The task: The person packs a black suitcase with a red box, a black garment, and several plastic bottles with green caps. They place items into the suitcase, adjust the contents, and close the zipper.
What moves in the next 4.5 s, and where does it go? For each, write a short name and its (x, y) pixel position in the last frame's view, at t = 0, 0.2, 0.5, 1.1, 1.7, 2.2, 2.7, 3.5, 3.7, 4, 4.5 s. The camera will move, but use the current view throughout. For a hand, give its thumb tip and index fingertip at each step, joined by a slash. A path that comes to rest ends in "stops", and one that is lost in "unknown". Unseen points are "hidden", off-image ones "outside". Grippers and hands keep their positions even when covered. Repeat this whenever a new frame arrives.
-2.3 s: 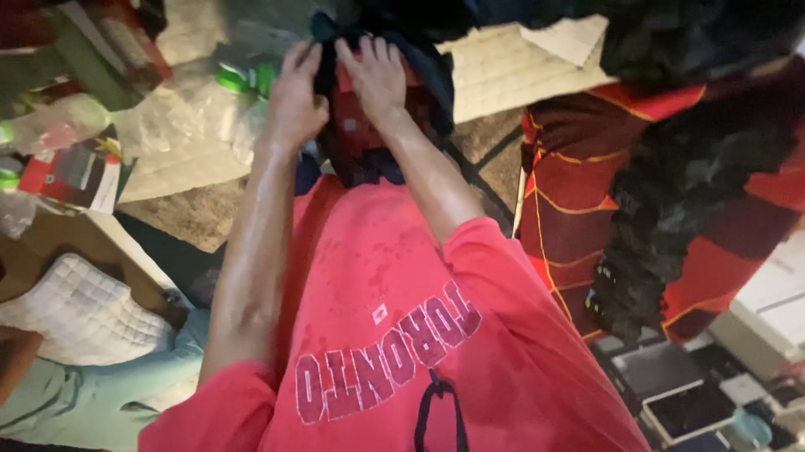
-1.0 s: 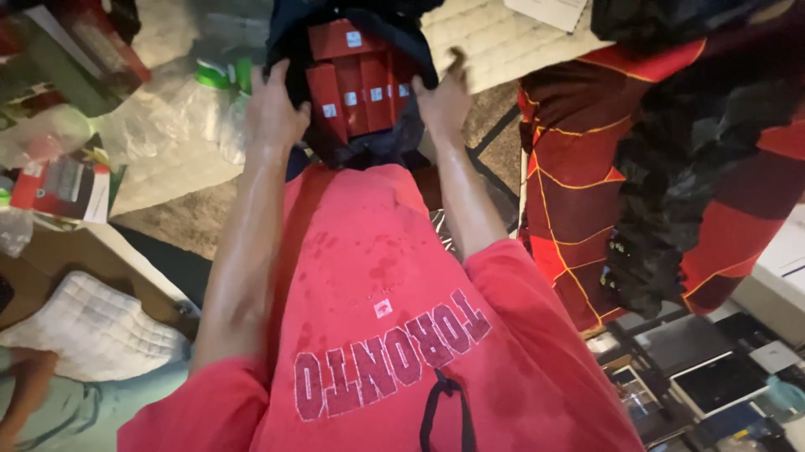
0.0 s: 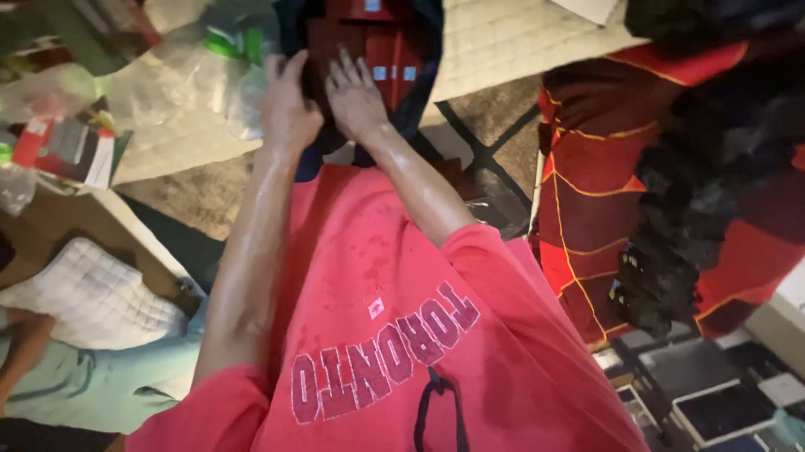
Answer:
dark navy fabric bag: (365, 65) (366, 72) (370, 72) (394, 80) (404, 74) (423, 55) (423, 55) (423, 55) (423, 55) (423, 55) (352, 36)
red, white and green printed box: hidden hidden hidden hidden hidden hidden hidden (173, 7) outside (332, 27) (370, 44)
left hand: (305, 101)/(302, 51) (304, 102)/(306, 53) (310, 92)/(303, 53) (336, 95)/(346, 64) (330, 79)/(328, 55) (263, 64)/(254, 42) (268, 65)/(240, 16) (227, 56)/(215, 44) (234, 65)/(236, 57) (268, 44)/(273, 38) (314, 58)/(295, 38)
right hand: (340, 104)/(325, 73) (343, 102)/(332, 70) (404, 77)/(414, 69) (460, 79)/(459, 76) (449, 69)/(479, 41) (317, 32)/(316, 9) (268, 50)/(271, 21) (293, 9)/(297, 7) outside (401, 24)/(390, 20) (405, 46)/(391, 60)

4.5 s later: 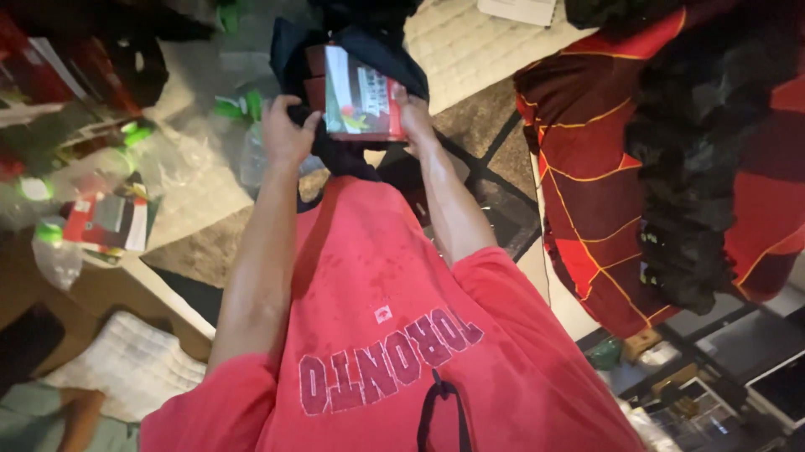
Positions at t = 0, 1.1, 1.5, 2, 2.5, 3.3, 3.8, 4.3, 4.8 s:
dark navy fabric bag: (346, 90) (348, 97) (350, 108) (342, 121) (341, 124) (342, 132) (325, 122) (324, 101) (320, 66)
red, white and green printed box: (364, 94) (352, 59) (344, 79) (342, 109) (341, 122) (315, 144) stops
left hand: (316, 116)/(297, 103) (297, 130)/(275, 96) (316, 143)/(308, 109) (300, 153)/(295, 134) (301, 145)/(299, 132) (327, 174)/(328, 166) (341, 173)/(340, 160) (335, 154)/(334, 151) (303, 95)/(306, 93)
right hand: (398, 85)/(387, 101) (336, 130)/(320, 89) (334, 137)/(317, 95) (357, 152)/(326, 121) (346, 158)/(339, 136) (350, 150)/(347, 156) (346, 168)/(346, 179) (334, 159)/(345, 159) (316, 138)/(344, 137)

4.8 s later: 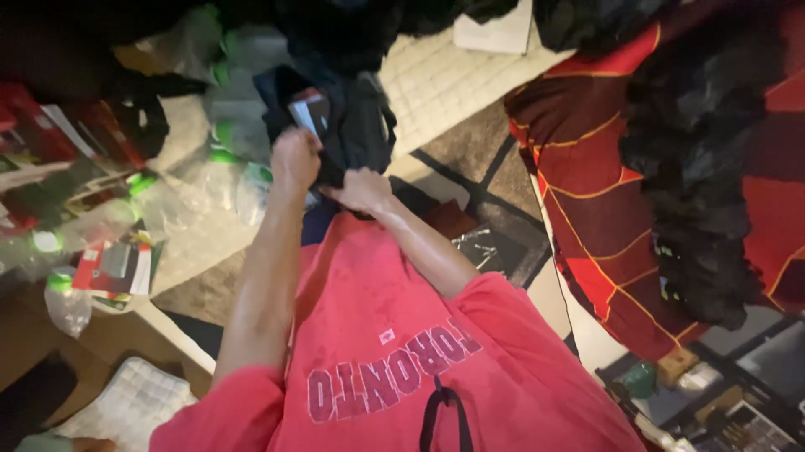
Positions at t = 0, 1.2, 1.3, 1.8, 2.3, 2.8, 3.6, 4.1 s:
dark navy fabric bag: (330, 126) (328, 97) (332, 106) (329, 129) (335, 142) (364, 142) (468, 112) (564, 29)
left hand: (312, 148)/(315, 146) (285, 67)/(277, 53) (288, 66)/(280, 56) (300, 97)/(251, 98) (302, 158)/(294, 152) (330, 110)/(327, 124) (425, 79)/(424, 104) outside
right hand: (323, 187)/(349, 184) (306, 84)/(319, 89) (306, 103)/(318, 106) (336, 112)/(367, 88) (364, 144)/(371, 148) (405, 150)/(412, 153) (529, 105)/(516, 107) outside

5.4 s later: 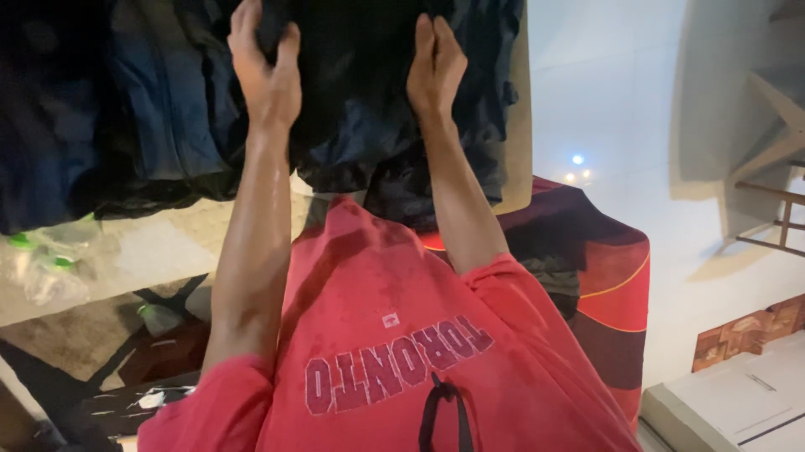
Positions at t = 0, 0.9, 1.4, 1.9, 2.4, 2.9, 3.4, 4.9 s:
dark navy fabric bag: (355, 75) (327, 77) (370, 83) (407, 133) (416, 161) (404, 204) (406, 231) (403, 146)
left hand: (291, 31)/(260, 1) (258, 57)/(266, 38) (287, 35)/outside (401, 132)/(425, 95) (385, 191)/(389, 167) (366, 218)/(359, 179) (345, 205)/(304, 176) (379, 153)/(360, 109)
right hand: (425, 23)/(429, 47) (385, 52)/(386, 67) (458, 62)/(462, 54) (423, 94)/(458, 78) (419, 189)/(432, 203) (371, 225)/(377, 233) (376, 246)/(382, 248) (409, 155)/(431, 155)

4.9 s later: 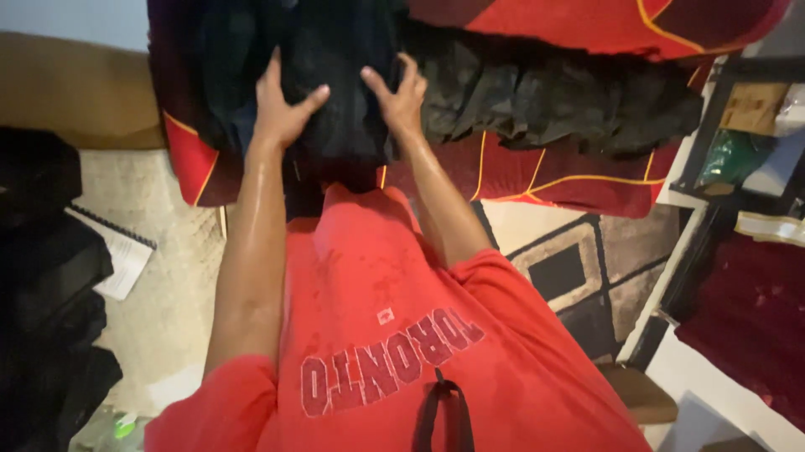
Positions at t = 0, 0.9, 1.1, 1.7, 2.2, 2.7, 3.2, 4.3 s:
dark navy fabric bag: (330, 78) outside stops
clear bottle with green cap: hidden hidden hidden hidden hidden (228, 175) (230, 176) (286, 152)
plastic-wrapped bottle with green cap: hidden hidden hidden hidden hidden (239, 113) (249, 131) (309, 136)
left hand: (324, 94)/(271, 47) (377, 91)/(363, 60) (404, 106)/(395, 86) (420, 146)/(401, 134) (388, 151)/(367, 141) (273, 185)/(248, 183) (269, 173)/(223, 196) (330, 186)/(304, 150)
right hand: (366, 73)/(403, 54) (404, 94)/(409, 77) (413, 117)/(416, 102) (425, 154)/(409, 145) (393, 157)/(380, 145) (318, 146)/(311, 130) (272, 173)/(267, 133) (337, 178)/(314, 144)

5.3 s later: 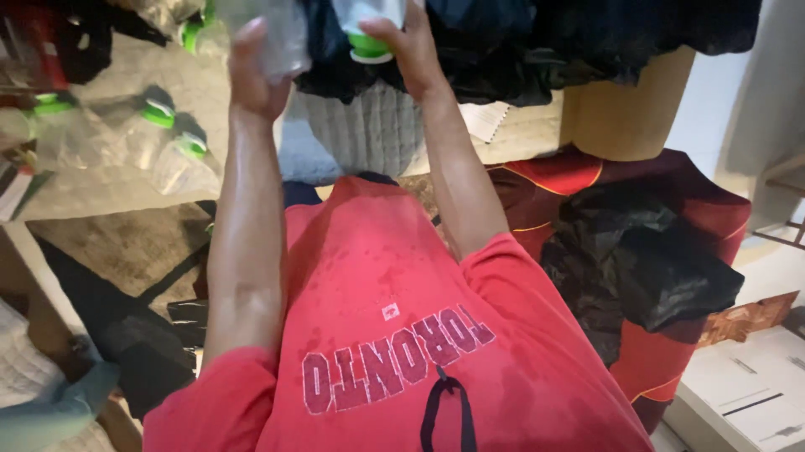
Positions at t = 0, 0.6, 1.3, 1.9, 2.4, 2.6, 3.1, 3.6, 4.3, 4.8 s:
clear bottle with green cap: (277, 31) outside (186, 36) (265, 127) (215, 129) (198, 124) (241, 133) (247, 135) (312, 138) (352, 157)
plastic-wrapped bottle with green cap: (370, 19) (397, 6) outside (316, 58) (338, 120) (329, 143) (299, 126) (307, 124) (349, 104) (370, 109)
black fabric bag: (337, 56) (313, 33) (328, 42) (230, 94) (141, 100) stops
left hand: (280, 38)/(277, 16) outside (140, 42)/(155, 0) (278, 137)/(275, 141) (225, 142)/(235, 143) (216, 132)/(210, 133) (250, 150)/(257, 134) (252, 148)/(239, 137) (318, 162)/(313, 141) (348, 181)/(347, 158)
right hand: (374, 25)/(369, 1) (394, 16)/outside outside (314, 74)/(318, 66) (330, 144)/(349, 123) (326, 164)/(343, 137) (308, 141)/(290, 142) (307, 138)/(301, 137) (352, 124)/(324, 121) (378, 134)/(347, 123)

